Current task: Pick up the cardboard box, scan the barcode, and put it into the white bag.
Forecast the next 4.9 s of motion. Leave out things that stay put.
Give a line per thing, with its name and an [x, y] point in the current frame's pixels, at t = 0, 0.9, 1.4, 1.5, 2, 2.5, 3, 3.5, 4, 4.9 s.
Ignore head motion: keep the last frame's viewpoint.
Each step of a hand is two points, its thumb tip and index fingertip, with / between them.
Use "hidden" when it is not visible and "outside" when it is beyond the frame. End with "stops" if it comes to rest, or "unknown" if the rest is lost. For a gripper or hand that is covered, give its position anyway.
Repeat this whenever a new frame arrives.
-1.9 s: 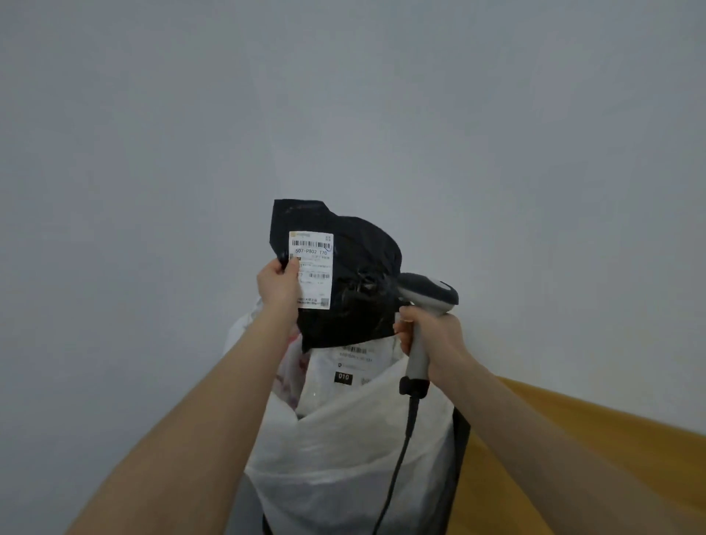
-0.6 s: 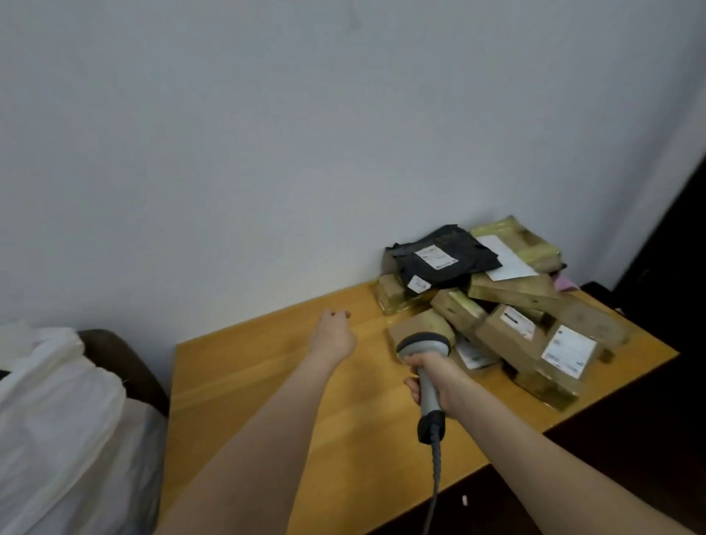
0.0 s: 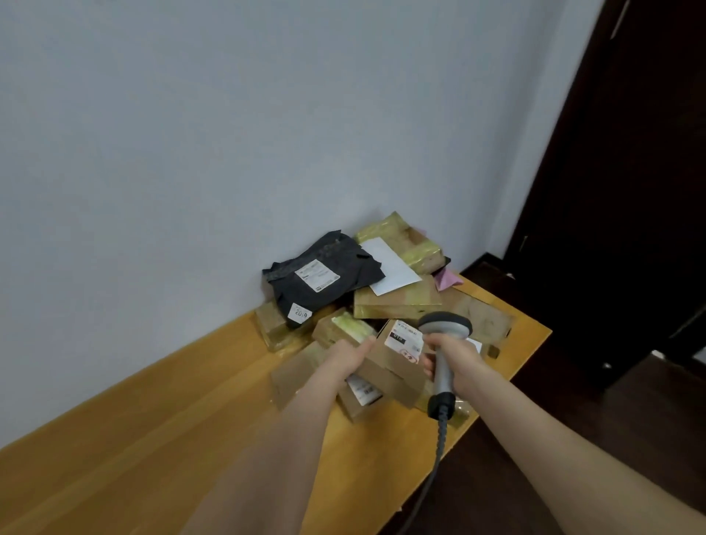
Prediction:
handheld barcode scanner: [445, 353] [429, 344] [390, 356] [384, 361] [352, 403] [350, 403] [317, 408] [210, 416] outside outside
plain cardboard box with red-stamped label: [399, 352] [357, 354] [316, 371] [307, 371] [294, 387] [290, 390] [266, 397] [139, 438] outside hidden
left hand: [373, 335]/[353, 353] [347, 396]/[336, 376] [305, 411]/[292, 398] [295, 411]/[278, 397] [279, 428]/[261, 408] [275, 431]/[255, 411] [247, 441]/[226, 421] [101, 501]/[81, 491] outside unknown
right hand: [422, 341]/[424, 348] [402, 344]/[408, 340] [364, 358]/[370, 350] [355, 362]/[359, 362] [323, 410]/[328, 423] [320, 413]/[322, 420] [287, 420]/[289, 424] [171, 432]/[177, 433] outside unknown

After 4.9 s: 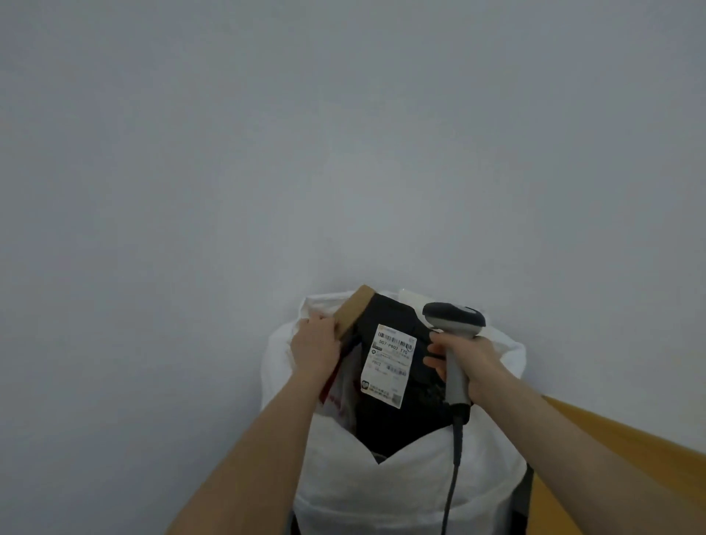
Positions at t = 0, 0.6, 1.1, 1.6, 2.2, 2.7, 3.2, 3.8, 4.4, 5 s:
handheld barcode scanner: [456, 347] [519, 386] outside outside hidden hidden hidden hidden hidden hidden
plain cardboard box with red-stamped label: [350, 314] [343, 353] stops
left hand: [335, 336]/[337, 325] [411, 302]/[418, 292] [642, 501]/[629, 473] outside unknown
right hand: [428, 338]/[432, 343] [497, 356]/[497, 375] outside outside unknown

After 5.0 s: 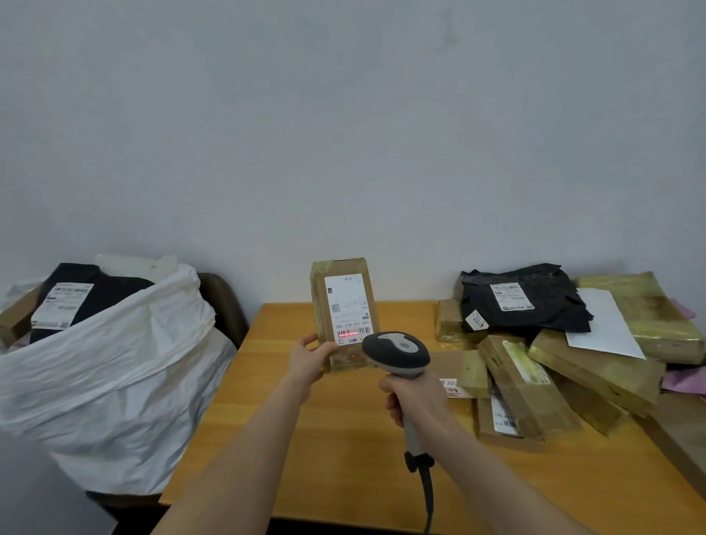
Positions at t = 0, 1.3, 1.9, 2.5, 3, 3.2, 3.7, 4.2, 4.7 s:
handheld barcode scanner: [405, 384] [299, 319] [121, 271] [152, 284] [204, 313] [249, 334] [468, 426] [591, 424] [600, 401]
taped cardboard box with large white label: [344, 313] [243, 301] [43, 246] [106, 298] [97, 298] stops
left hand: [335, 344]/[320, 336] [223, 323]/[223, 328] [16, 262]/outside [75, 280]/[69, 266] [173, 283]/[182, 269] [231, 311]/[236, 299] [417, 381]/[414, 364] [509, 395]/[495, 400] [523, 393]/[506, 395]
right hand: [380, 391]/[382, 394] [271, 322]/[281, 318] [94, 269]/[110, 267] [132, 278]/[142, 282] [190, 301]/[194, 310] [236, 319]/[238, 328] [445, 401]/[447, 412] [566, 401]/[565, 408] [574, 381]/[574, 387]

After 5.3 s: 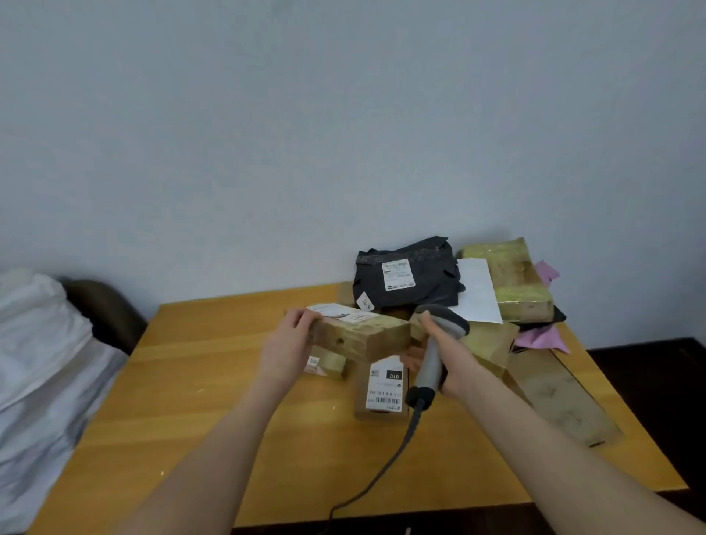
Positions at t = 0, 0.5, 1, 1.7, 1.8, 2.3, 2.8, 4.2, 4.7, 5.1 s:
handheld barcode scanner: [435, 349] [397, 355] [287, 349] [224, 355] [225, 355] [227, 357] [222, 351] outside outside outside
taped cardboard box with red-stamped label: [359, 332] [324, 337] [252, 336] [230, 347] [230, 346] [232, 348] [222, 346] outside outside outside
left hand: [307, 341]/[315, 319] [284, 340]/[284, 343] [222, 347]/[219, 335] [199, 358]/[196, 342] [198, 357]/[196, 343] [200, 358]/[198, 343] [189, 357]/[185, 343] outside outside outside
right hand: [413, 314]/[414, 335] [363, 345]/[382, 349] [264, 338]/[271, 345] [202, 356]/[202, 360] [204, 357]/[204, 361] [209, 360]/[207, 364] [200, 352]/[200, 359] outside outside outside

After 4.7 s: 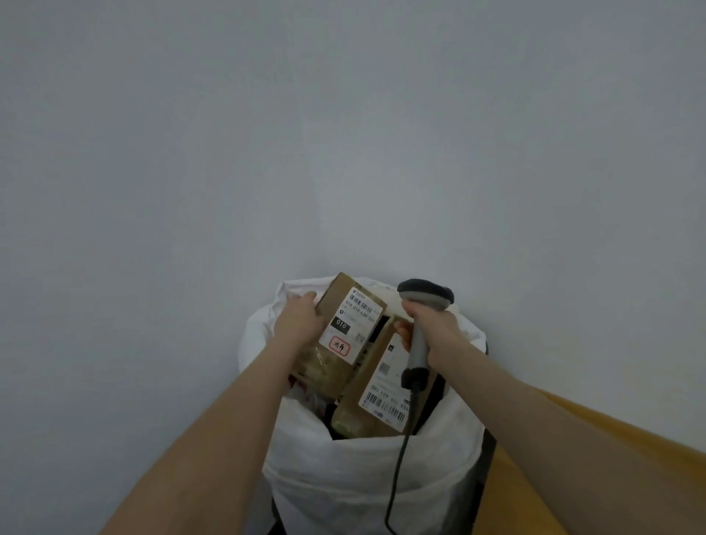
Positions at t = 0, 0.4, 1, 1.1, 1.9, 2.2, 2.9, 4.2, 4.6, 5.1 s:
handheld barcode scanner: [422, 323] [414, 327] [429, 294] [426, 289] [363, 272] [362, 284] [348, 289] [444, 432] [525, 437] [555, 414]
taped cardboard box with red-stamped label: [340, 335] [335, 336] [340, 340] [340, 341] [333, 348] stops
large white woven sack: [370, 452] [370, 452] [370, 452] [370, 452] [279, 380] [285, 390] [342, 449] [314, 491] [346, 469] [374, 461]
left hand: [318, 314]/[313, 295] [322, 302]/[322, 282] [338, 287]/[347, 274] [333, 301]/[344, 297] [301, 263]/[300, 271] [314, 300]/[307, 302] [274, 327]/[257, 337] [391, 498]/[405, 434] [408, 364]/[382, 386] [489, 346]/[491, 353]
right hand: [398, 305]/[399, 316] [397, 302]/[401, 317] [409, 270]/[412, 287] [406, 266]/[410, 282] [342, 262]/[354, 270] [345, 274]/[352, 279] [322, 277]/[338, 283] [412, 402]/[423, 414] [490, 404]/[502, 421] [523, 391]/[533, 399]

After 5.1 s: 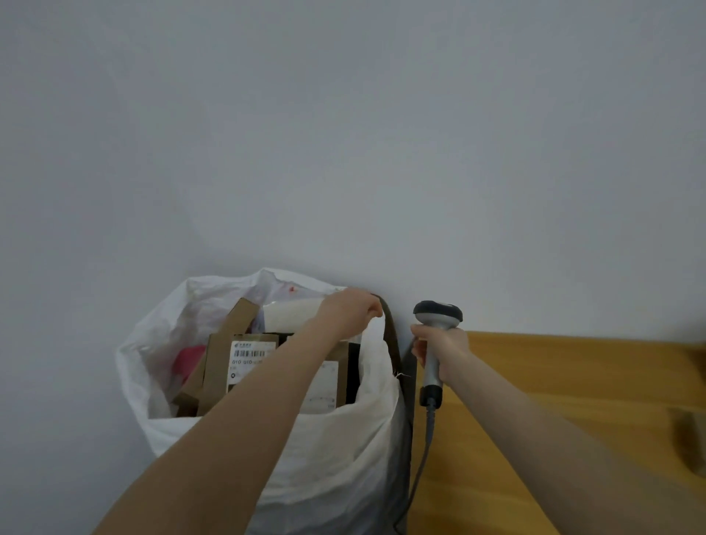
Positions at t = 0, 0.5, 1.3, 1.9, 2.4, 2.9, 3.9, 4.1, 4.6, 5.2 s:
handheld barcode scanner: [436, 342] [418, 326] [376, 289] [375, 268] [370, 271] [362, 268] [369, 354] [359, 324] [366, 317] [296, 315]
large white woven sack: [298, 447] [265, 378] [280, 366] [280, 364] [283, 368] [276, 376] [272, 463] [270, 459] [264, 459] [264, 453]
left hand: [374, 304]/[380, 310] [385, 294]/[386, 295] [309, 295]/[303, 295] [270, 293]/[261, 302] [230, 256]/[227, 266] [206, 262]/[203, 253] [149, 352]/[140, 369] [174, 360]/[143, 351] [238, 389]/[225, 414] [241, 430]/[229, 367]
right hand: [409, 332]/[418, 336] [393, 305]/[403, 318] [358, 301]/[365, 297] [361, 278]/[368, 271] [349, 277]/[360, 277] [357, 279]/[356, 274] [349, 367]/[359, 361] [338, 333]/[346, 327] [338, 328]/[350, 321] [284, 337]/[287, 333]

